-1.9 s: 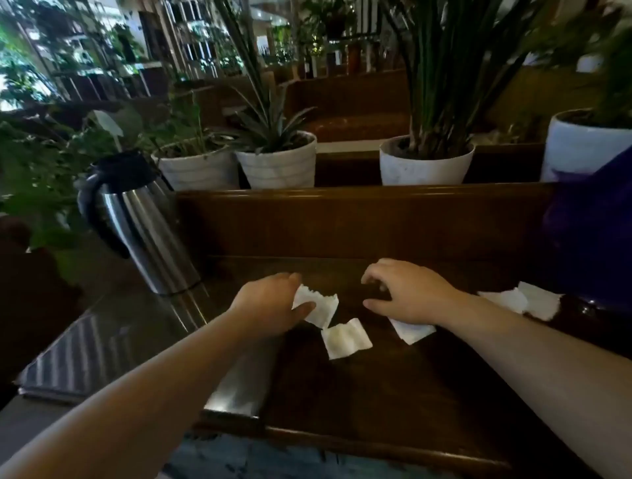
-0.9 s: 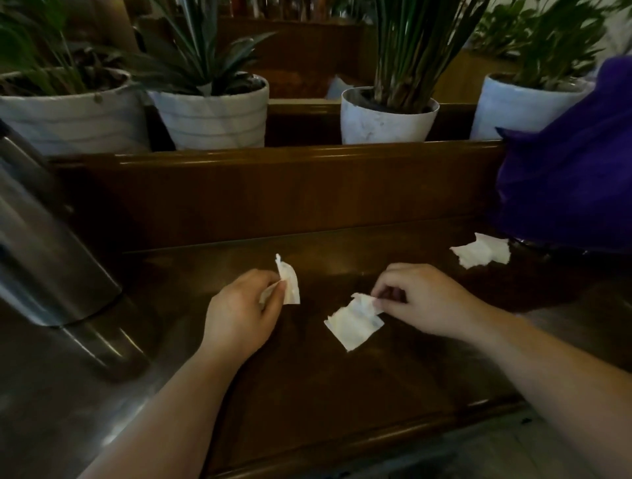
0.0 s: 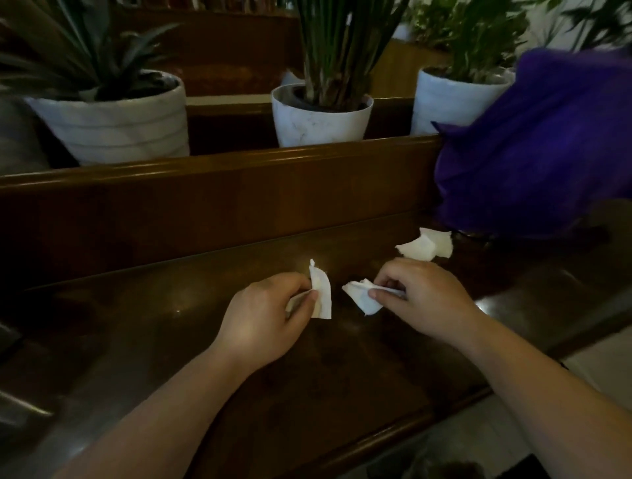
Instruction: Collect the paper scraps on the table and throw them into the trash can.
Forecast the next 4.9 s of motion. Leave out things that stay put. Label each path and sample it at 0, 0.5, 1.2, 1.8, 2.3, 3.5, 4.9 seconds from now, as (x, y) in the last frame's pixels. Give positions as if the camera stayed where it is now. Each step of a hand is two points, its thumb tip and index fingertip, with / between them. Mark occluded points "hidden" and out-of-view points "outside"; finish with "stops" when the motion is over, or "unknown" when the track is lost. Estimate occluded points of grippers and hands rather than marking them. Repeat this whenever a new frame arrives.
white paper scrap: (320, 293) (420, 254) (419, 270) (415, 268) (460, 311) hidden hidden
white paper scrap: (364, 300) (463, 269) (465, 254) hidden hidden hidden hidden
white paper scrap: (367, 287) (476, 257) (477, 241) hidden hidden hidden hidden
white paper scrap: (417, 249) (417, 249) (414, 249) (405, 244) (457, 279) outside outside
white paper scrap: (437, 242) (437, 242) (437, 242) (436, 247) (497, 299) outside outside
left hand: (317, 291)/(320, 291) (420, 248)/(415, 244) (424, 255)/(416, 250) (417, 254)/(405, 252) (467, 293)/(453, 292) outside outside
right hand: (368, 291)/(371, 288) (473, 260)/(475, 260) (475, 244)/(478, 244) (445, 241)/(442, 235) (508, 300)/(513, 295) outside outside

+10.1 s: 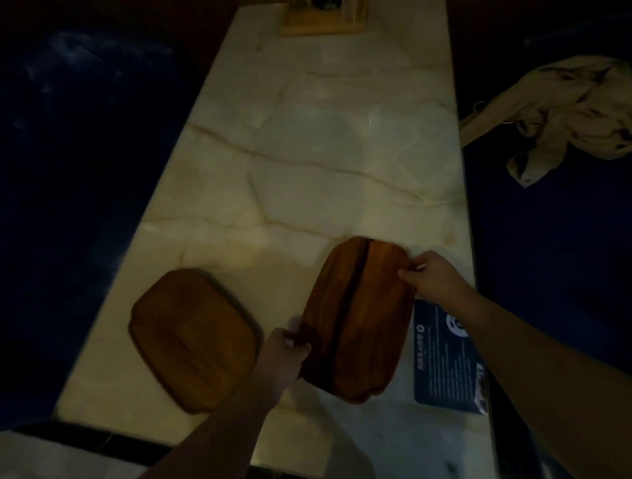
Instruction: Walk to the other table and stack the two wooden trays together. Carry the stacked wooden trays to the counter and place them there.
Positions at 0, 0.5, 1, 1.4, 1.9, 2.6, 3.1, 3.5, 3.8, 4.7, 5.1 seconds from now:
wooden tray with dark stripe: (357, 318) (284, 333) (200, 314) (176, 312) (185, 329) (193, 333) (192, 331) (193, 334) (188, 334) (161, 299) outside
left hand: (309, 343)/(300, 335) (214, 322)/(218, 324) (118, 305)/(133, 306) (103, 305)/(122, 299) (136, 293)/(132, 299) (145, 294)/(134, 301) (145, 284)/(138, 295) (147, 285)/(137, 298) (157, 279)/(154, 290) (48, 319)/(73, 305) outside
right hand: (397, 270)/(406, 275) (347, 319)/(352, 322) (248, 349)/(250, 349) (221, 348)/(226, 356) (227, 373)/(238, 386) (231, 371)/(241, 390) (220, 370)/(240, 391) (224, 379)/(237, 398) (225, 370)/(228, 386) (231, 273)/(225, 258) outside/(7, 338)

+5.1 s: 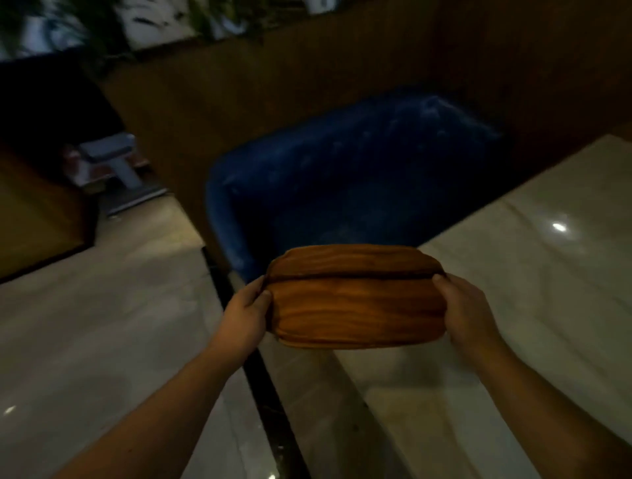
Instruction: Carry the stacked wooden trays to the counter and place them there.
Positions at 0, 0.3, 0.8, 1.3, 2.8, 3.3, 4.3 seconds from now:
wooden tray with dark stripe: (355, 295) (161, 343) outside hidden hidden hidden hidden
plain wooden tray: hidden (177, 403) outside hidden hidden hidden hidden
left hand: (270, 287)/(289, 285) (30, 382)/(45, 370) unknown
right hand: (433, 272)/(419, 272) (252, 280)/(240, 295) outside unknown

